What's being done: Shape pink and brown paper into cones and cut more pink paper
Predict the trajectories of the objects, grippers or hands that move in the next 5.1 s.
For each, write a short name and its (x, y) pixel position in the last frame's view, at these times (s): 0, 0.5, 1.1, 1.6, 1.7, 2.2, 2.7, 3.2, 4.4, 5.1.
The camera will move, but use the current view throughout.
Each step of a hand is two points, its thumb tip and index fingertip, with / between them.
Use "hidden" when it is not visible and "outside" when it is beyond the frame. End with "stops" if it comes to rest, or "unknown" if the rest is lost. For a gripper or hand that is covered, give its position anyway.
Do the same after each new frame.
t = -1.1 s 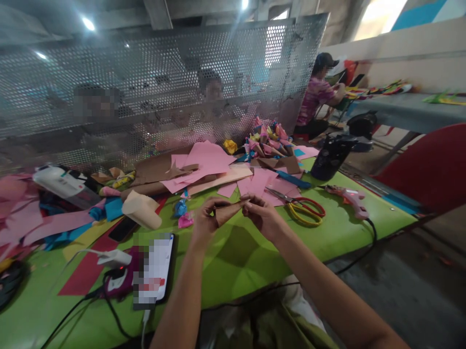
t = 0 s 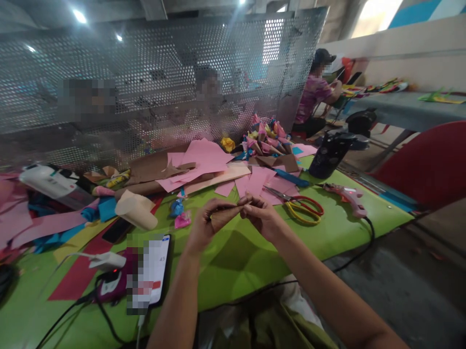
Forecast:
brown paper cone: (223, 217) (223, 217) (226, 214) (226, 214) (227, 214) (233, 209) (236, 237) (236, 243) (241, 248) (242, 245)
yellow pencil: hidden hidden (251, 199) (251, 199) (251, 199) (251, 199) (251, 199) (251, 199) (250, 211) (251, 212)
left hand: (234, 212)/(236, 209) (235, 213)/(233, 209) (232, 209)/(233, 204) (233, 208)/(235, 200) (233, 208)/(236, 200) (238, 206)/(239, 200) (229, 247)/(235, 227) (230, 265)/(233, 239) (234, 258)/(237, 247) (238, 259)/(241, 245)
right hand: (243, 209)/(241, 204) (244, 209)/(241, 205) (235, 210)/(234, 214) (233, 211)/(233, 219) (234, 211)/(233, 218) (245, 224)/(248, 228) (258, 247)/(251, 245) (263, 217)/(260, 216) (245, 219)/(248, 217) (247, 220)/(248, 219)

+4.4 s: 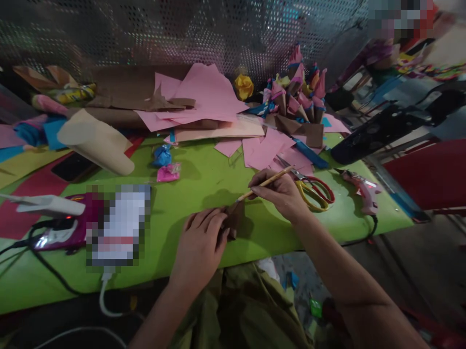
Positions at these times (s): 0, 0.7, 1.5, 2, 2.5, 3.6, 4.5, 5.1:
yellow pencil: (265, 183) (263, 184) (268, 181) (263, 186) (258, 195) (259, 200) (261, 196) (263, 196)
right hand: (249, 189)/(251, 187) (249, 191)/(249, 190) (252, 187)/(253, 186) (248, 192)/(249, 191) (245, 199)/(246, 197) (243, 206)/(242, 206) (249, 200)/(248, 200) (247, 200)/(247, 202)

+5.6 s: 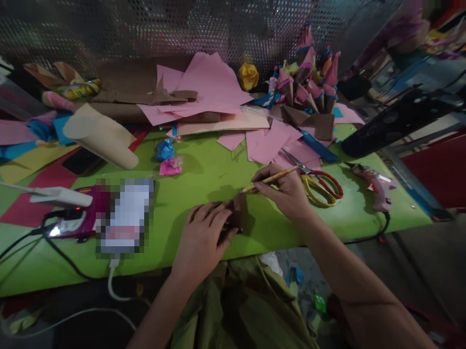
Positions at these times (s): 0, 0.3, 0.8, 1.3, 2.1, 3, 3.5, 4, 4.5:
yellow pencil: (269, 180) (268, 180) (267, 183) (266, 184) (265, 190) (263, 189) (268, 180) (271, 177) (267, 178)
right hand: (255, 184)/(254, 184) (255, 184)/(253, 185) (254, 186)/(251, 187) (252, 188)/(251, 190) (249, 196)/(248, 198) (250, 192)/(250, 195) (253, 184)/(254, 185) stops

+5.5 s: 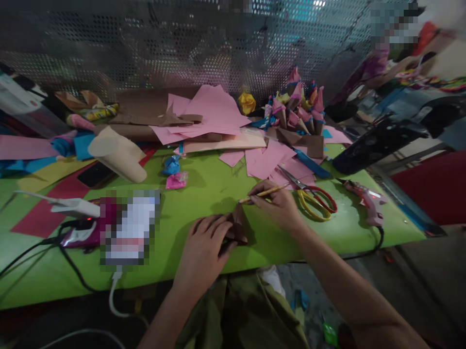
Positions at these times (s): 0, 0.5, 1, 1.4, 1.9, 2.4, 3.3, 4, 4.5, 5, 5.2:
yellow pencil: (264, 193) (266, 194) (258, 202) (260, 204) (259, 206) (261, 207) (262, 207) (262, 194) (264, 191) (261, 193) (260, 199)
right hand: (252, 196)/(252, 198) (251, 198)/(252, 200) (248, 206)/(248, 208) (248, 209)/(248, 210) (247, 212)/(249, 213) (247, 215)/(249, 216) (247, 217)/(250, 219) (250, 198)/(251, 198) (249, 195)/(251, 195) (249, 196)/(250, 196) (248, 200)/(249, 201)

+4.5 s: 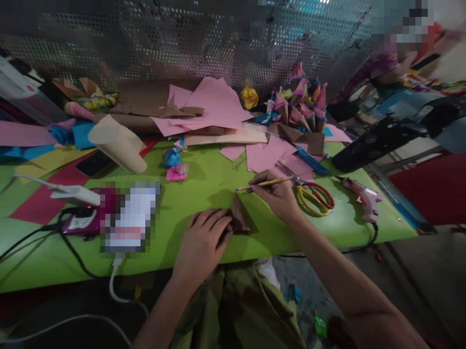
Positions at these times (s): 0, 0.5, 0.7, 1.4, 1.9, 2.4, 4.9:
brown paper cone: (240, 216) (240, 217) (239, 217) (238, 216) (237, 218) (237, 211) (231, 207)
yellow pencil: (264, 184) (261, 187) (259, 192) (260, 196) (267, 192) (270, 181) hidden
left hand: (227, 231)/(232, 219) (227, 230)/(232, 219) (227, 229)/(232, 219) (226, 231)/(232, 220) (226, 231)/(231, 215) (225, 219)/(230, 214) unknown
right hand: (249, 188)/(250, 188) (249, 189)/(249, 189) (248, 193)/(249, 194) (247, 202)/(250, 204) (254, 196)/(256, 196) (260, 179)/(268, 158) (245, 194)/(250, 164)

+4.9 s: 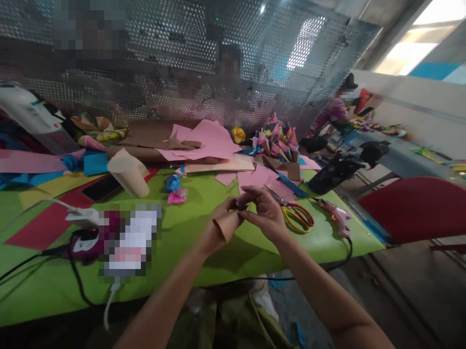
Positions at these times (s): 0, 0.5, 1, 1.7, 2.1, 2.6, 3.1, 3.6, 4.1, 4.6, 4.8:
brown paper cone: (228, 224) (227, 213) (235, 216) (236, 217) (232, 207) (233, 204) (234, 194) (233, 196) (237, 201) stops
yellow pencil: hidden hidden hidden (253, 210) (253, 210) (253, 210) (276, 195) (305, 175) (267, 186) stops
right hand: (240, 212)/(242, 188) (238, 214)/(233, 205) (246, 208)/(244, 202) (250, 201)/(245, 200) (249, 213)/(242, 214) (245, 216)/(239, 218) (249, 220)/(241, 222) (298, 179)/(294, 174) (252, 194)/(254, 198) (253, 197)/(253, 199) (252, 199)/(251, 199)

